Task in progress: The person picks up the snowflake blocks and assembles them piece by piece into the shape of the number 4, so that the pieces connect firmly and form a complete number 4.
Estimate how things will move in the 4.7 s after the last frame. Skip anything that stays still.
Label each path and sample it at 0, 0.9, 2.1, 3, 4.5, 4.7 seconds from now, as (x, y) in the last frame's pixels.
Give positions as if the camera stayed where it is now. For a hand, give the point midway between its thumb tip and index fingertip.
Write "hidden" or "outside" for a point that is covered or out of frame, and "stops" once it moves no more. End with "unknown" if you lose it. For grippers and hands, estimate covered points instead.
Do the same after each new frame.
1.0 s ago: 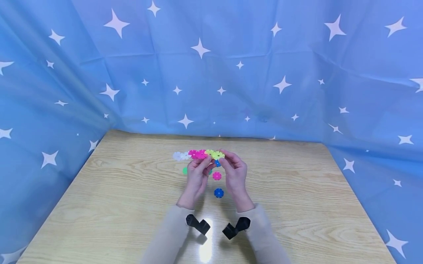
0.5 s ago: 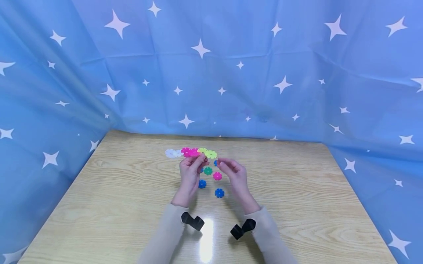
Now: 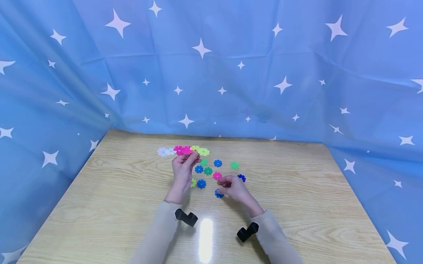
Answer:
white, pink and yellow snowflake block chain: (183, 150) (184, 151) (190, 155) stops
blue snowflake block: (219, 194) (218, 184) (221, 156) stops
left hand: (201, 153) (202, 154) (209, 157) stops
right hand: (222, 187) (224, 182) (229, 157) stops

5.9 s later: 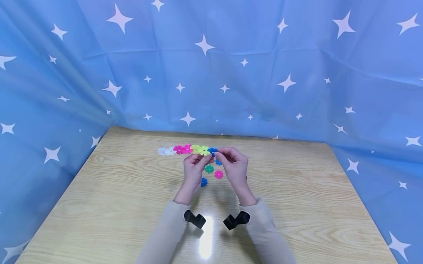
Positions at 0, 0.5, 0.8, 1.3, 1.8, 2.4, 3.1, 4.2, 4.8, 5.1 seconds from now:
white, pink and yellow snowflake block chain: (183, 150) (176, 149) (180, 142) (189, 134) (194, 136) (196, 129) (204, 129) (216, 135) (219, 135) (221, 136)
blue snowflake block: (213, 151) (206, 151) (207, 154) (202, 162) (188, 166) (181, 156) (187, 155) (195, 157) (199, 157) (199, 157)
blue snowflake block: (204, 183) (204, 183) (204, 183) (202, 182) (201, 182) (202, 182) (204, 161) (201, 156) (205, 156) (206, 156)
left hand: (215, 154) (209, 153) (209, 157) (203, 163) (191, 165) (186, 154) (190, 154) (199, 155) (203, 156) (205, 156)
right hand: (222, 151) (215, 163) (210, 172) (206, 180) (205, 183) (208, 179) (212, 158) (211, 154) stops

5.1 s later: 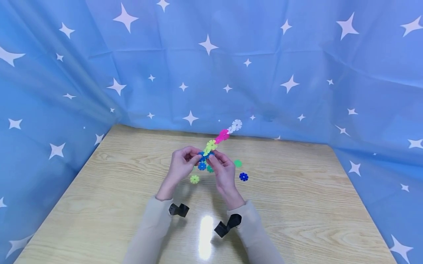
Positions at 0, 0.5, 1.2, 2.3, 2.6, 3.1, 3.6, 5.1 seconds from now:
white, pink and yellow snowflake block chain: (223, 136) (216, 132) (213, 129) (216, 133) (218, 135) (220, 137) (223, 137) (212, 130)
blue snowflake block: (202, 156) (192, 151) (190, 149) (192, 151) (194, 153) (196, 154) (197, 154) (190, 151)
blue snowflake block: (209, 155) (200, 151) (198, 149) (201, 152) (202, 154) (204, 155) (204, 155) (198, 150)
pink snowflake block: (219, 173) (219, 173) (219, 173) (214, 158) (212, 156) (211, 156) (212, 156) (205, 149)
left hand: (207, 155) (196, 149) (195, 147) (196, 150) (198, 151) (200, 152) (202, 152) (195, 149)
right hand: (216, 154) (217, 160) (223, 173) (222, 158) (221, 156) (219, 155) (220, 155) (251, 176)

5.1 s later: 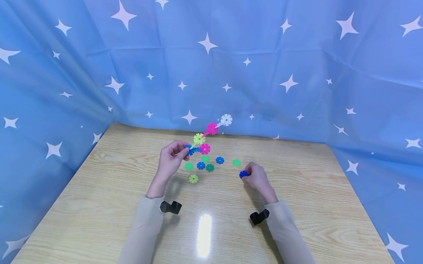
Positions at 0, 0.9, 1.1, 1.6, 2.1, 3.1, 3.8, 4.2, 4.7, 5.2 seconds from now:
dark blue snowflake block: (243, 174) (223, 155) (220, 152) (218, 152) (218, 150) stops
right hand: (250, 175) (232, 153) (228, 151) (227, 149) (225, 147) (224, 148) (234, 152) (241, 160) (244, 164) (242, 160)

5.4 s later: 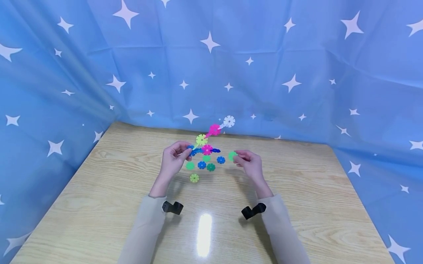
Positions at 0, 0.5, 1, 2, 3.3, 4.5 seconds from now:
blue snowflake block: (192, 151) (194, 151) (194, 152) (196, 153) (191, 148) (183, 148)
dark blue snowflake block: (216, 150) (218, 151) (218, 153) (219, 153) (218, 148) (208, 150)
light green snowflake block: (233, 156) (227, 153) (226, 153) (227, 152) (226, 148) (217, 150)
left hand: (197, 148) (199, 149) (199, 150) (201, 151) (221, 155) (218, 152)
right hand: (240, 155) (235, 152) (234, 152) (234, 150) (234, 146) (230, 146)

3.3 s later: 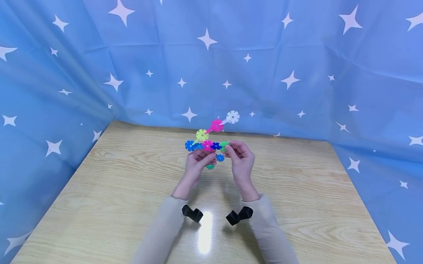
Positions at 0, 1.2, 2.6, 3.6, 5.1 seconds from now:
white, pink and yellow snowflake block chain: (217, 126) (208, 129) (192, 124) stops
blue snowflake block: (190, 146) (181, 147) (166, 143) stops
blue snowflake block: (198, 146) (189, 147) (174, 144) (177, 145) (177, 144)
pink snowflake block: (208, 145) (198, 147) (183, 143) stops
dark blue snowflake block: (216, 146) (206, 148) (191, 144) stops
light green snowflake block: (224, 146) (215, 148) (200, 145) stops
light green snowflake block: hidden hidden (207, 156) (212, 146) (211, 144)
left hand: (220, 153) (216, 150) (201, 146) (204, 147) (205, 147)
right hand: (232, 144) (228, 144) (213, 154) (221, 143) (217, 143)

